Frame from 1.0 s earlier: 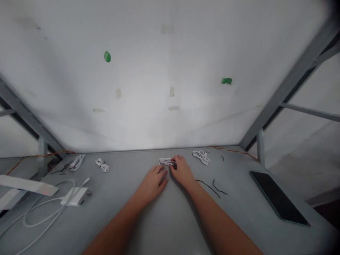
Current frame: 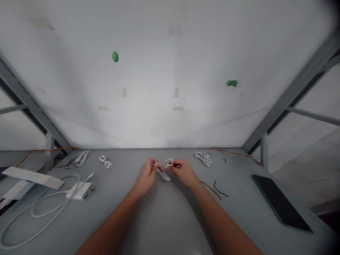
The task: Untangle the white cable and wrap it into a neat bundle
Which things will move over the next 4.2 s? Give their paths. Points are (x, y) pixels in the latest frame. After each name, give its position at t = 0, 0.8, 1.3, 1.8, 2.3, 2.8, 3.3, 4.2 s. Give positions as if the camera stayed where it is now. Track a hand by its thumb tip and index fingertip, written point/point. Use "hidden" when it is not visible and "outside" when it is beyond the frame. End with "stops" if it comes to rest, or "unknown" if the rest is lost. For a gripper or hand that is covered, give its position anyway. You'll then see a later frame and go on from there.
long white cable: (165, 170) (156, 169) (155, 169) (159, 169) (160, 169) (164, 167) (160, 163) (164, 173)
left hand: (159, 162)/(157, 164) (137, 157)/(133, 160) (124, 152)/(126, 152) (84, 157)/(89, 154) (149, 171)/(155, 160) (151, 169)/(147, 169) unknown
right hand: (167, 167)/(167, 166) (182, 168)/(176, 165) (184, 167)/(189, 170) (233, 149)/(235, 151) (173, 169)/(167, 164) (175, 161)/(173, 160) (219, 150)/(225, 157) (167, 168)/(167, 167)

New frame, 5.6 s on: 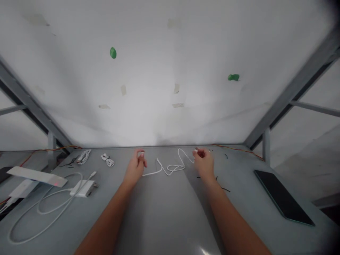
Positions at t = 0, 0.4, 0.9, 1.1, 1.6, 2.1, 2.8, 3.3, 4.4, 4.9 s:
long white cable: (171, 166) (174, 167) (170, 171) (168, 170) (159, 167) (154, 169) (153, 168) (152, 174) (151, 165) (150, 168)
left hand: (145, 153)/(144, 152) (166, 186)/(167, 169) (167, 178)/(161, 173) (164, 167)/(161, 170) (152, 153)/(158, 158) (151, 153)/(151, 159) (148, 153)/(149, 158) (161, 158)/(156, 167) (160, 165)/(155, 157) (151, 161)/(153, 159)
right hand: (193, 150)/(195, 152) (188, 153)/(187, 152) (179, 167)/(176, 166) (173, 180)/(173, 173) (165, 169)/(170, 177) (161, 169)/(160, 171) (166, 167)/(165, 170) (167, 169)/(163, 170) (175, 157)/(173, 157) (166, 169)/(163, 168)

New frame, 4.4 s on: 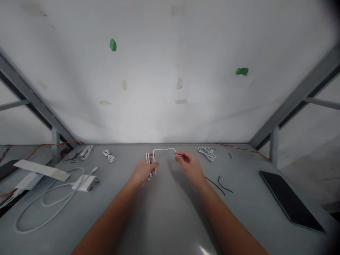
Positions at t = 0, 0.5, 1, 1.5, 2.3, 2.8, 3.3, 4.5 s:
long white cable: (151, 162) (150, 166) (157, 169) (168, 171) (159, 162) (160, 165) (157, 163) (154, 176)
left hand: (161, 162)/(156, 155) (152, 158)/(154, 156) (158, 156)/(165, 159) (170, 165)/(170, 162) (165, 158)/(160, 156) (161, 157)/(160, 156) (156, 154)/(157, 154) (150, 155)/(148, 161)
right hand: (177, 155)/(175, 155) (166, 167)/(164, 166) (167, 169)/(169, 165) (169, 165)/(172, 159) (169, 160)/(169, 154) (167, 163)/(167, 159) (169, 164)/(167, 163) (162, 178)/(157, 165)

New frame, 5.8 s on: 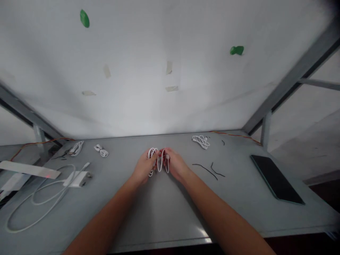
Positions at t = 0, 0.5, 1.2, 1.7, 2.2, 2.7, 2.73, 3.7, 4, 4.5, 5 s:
long white cable: (158, 160) (159, 156) (154, 157) (155, 153) (151, 149) (161, 159) (161, 160) (158, 151) (156, 149) (164, 153) (156, 151)
black twist tie: (206, 169) (206, 169) (206, 169) (206, 169) (206, 169) (206, 169) (206, 169) (199, 164) (177, 164) (167, 161) (157, 158)
left hand: (162, 150)/(160, 156) (161, 151)/(162, 150) (156, 145)/(154, 150) (158, 151)/(157, 151) unknown

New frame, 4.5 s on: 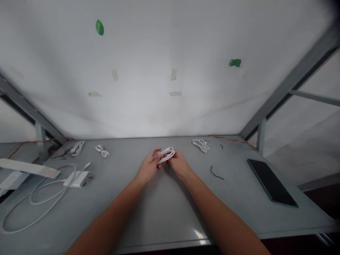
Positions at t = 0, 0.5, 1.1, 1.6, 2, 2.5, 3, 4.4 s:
long white cable: (166, 154) (158, 153) (159, 155) (161, 157) (165, 152) (158, 154) (160, 159) (161, 157)
black twist tie: (168, 163) (159, 160) (161, 157) (163, 155) (164, 153) (159, 157) (161, 157) (162, 156)
left hand: (163, 152)/(162, 151) (153, 151)/(156, 155) (153, 161)/(160, 162) (159, 160)/(164, 160) (163, 155)/(163, 156) (161, 156)/(162, 153) (159, 153)/(162, 160) (148, 155)/(148, 149)
right hand: (163, 154)/(165, 156) (162, 163)/(159, 165) (163, 160)/(156, 161) (165, 156)/(162, 158) (167, 154)/(166, 156) (164, 157)/(163, 160) (165, 157)/(163, 158) (173, 154)/(169, 148)

